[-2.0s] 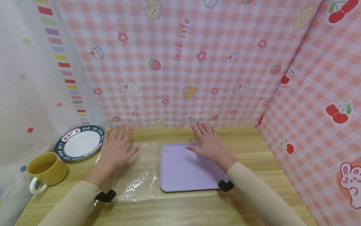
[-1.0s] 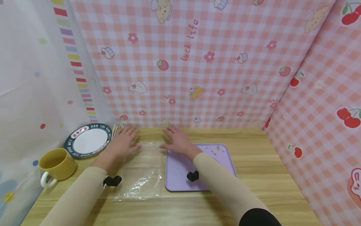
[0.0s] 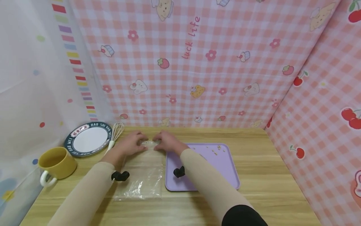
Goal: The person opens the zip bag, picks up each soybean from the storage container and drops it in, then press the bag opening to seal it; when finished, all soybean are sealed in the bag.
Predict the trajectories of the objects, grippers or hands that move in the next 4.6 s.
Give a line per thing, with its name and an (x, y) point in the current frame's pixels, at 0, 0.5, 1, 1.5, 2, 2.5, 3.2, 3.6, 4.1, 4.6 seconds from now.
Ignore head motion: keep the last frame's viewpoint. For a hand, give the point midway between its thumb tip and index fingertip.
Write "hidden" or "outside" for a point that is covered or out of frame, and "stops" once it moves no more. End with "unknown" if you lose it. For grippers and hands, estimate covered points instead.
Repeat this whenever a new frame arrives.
clear plastic zip bag: (143, 170) (142, 171) (143, 169) (142, 167) (141, 170) (144, 177) (144, 179) stops
left hand: (149, 143) (146, 143) (144, 138) (142, 136) (141, 141) (142, 146) (149, 152) (151, 154) (153, 157) (154, 160)
right hand: (154, 143) (154, 140) (153, 136) (154, 136) (154, 141) (156, 142) (154, 151) (155, 153) (157, 153) (161, 151)

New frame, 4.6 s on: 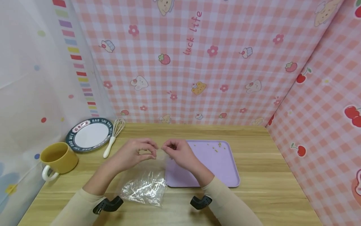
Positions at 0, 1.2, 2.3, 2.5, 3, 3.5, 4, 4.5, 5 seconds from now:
clear plastic zip bag: (146, 177) (149, 171) (153, 165) (155, 162) (149, 157) (153, 151) (155, 153) stops
left hand: (155, 156) (158, 147) (158, 149) (154, 148) (142, 142) (153, 145) (151, 143) (150, 144) (155, 147)
right hand: (162, 147) (161, 148) (160, 149) (162, 148) (169, 148) (167, 148) (171, 148) (167, 149) (167, 146)

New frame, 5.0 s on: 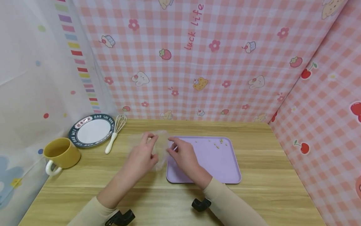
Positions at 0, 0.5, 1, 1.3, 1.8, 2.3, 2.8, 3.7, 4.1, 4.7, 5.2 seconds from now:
soybean: hidden hidden hidden hidden hidden hidden hidden (187, 155) (185, 148) (166, 142) hidden
right hand: (168, 143) (170, 142) (170, 143) (169, 143) (166, 143) (181, 139) (186, 150) (186, 152) (185, 147) (167, 140) (161, 138)

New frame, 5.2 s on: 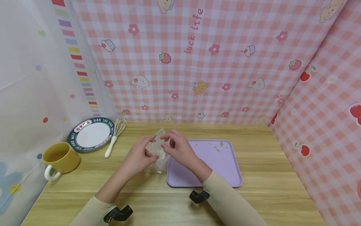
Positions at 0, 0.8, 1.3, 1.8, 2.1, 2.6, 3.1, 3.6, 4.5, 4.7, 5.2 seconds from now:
soybean: hidden hidden (192, 150) (192, 149) (191, 148) (185, 148) (168, 143) hidden hidden hidden hidden
right hand: (161, 141) (189, 144) (190, 147) (190, 147) (190, 147) (185, 146) (169, 141) (162, 140) (183, 136) (192, 136) (195, 142)

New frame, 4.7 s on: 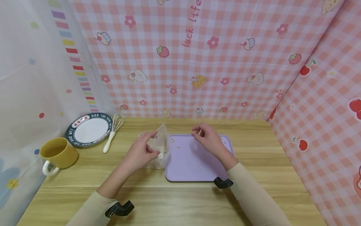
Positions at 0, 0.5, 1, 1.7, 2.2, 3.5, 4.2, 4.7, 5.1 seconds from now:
soybean: hidden (195, 141) (195, 141) (195, 140) (185, 137) hidden hidden hidden hidden
right hand: (190, 132) (193, 138) (193, 139) (193, 139) (185, 137) (163, 138) (187, 140) (209, 145) (216, 146)

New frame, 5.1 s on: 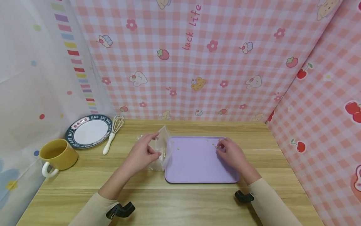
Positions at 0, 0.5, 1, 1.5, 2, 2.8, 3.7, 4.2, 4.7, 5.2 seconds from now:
soybean: (217, 148) (217, 148) (217, 148) (207, 143) (184, 140) (163, 140) hidden hidden hidden hidden
right hand: (215, 147) (214, 147) (215, 148) (205, 143) (185, 140) (164, 140) (184, 141) (205, 142) (214, 144) (214, 146)

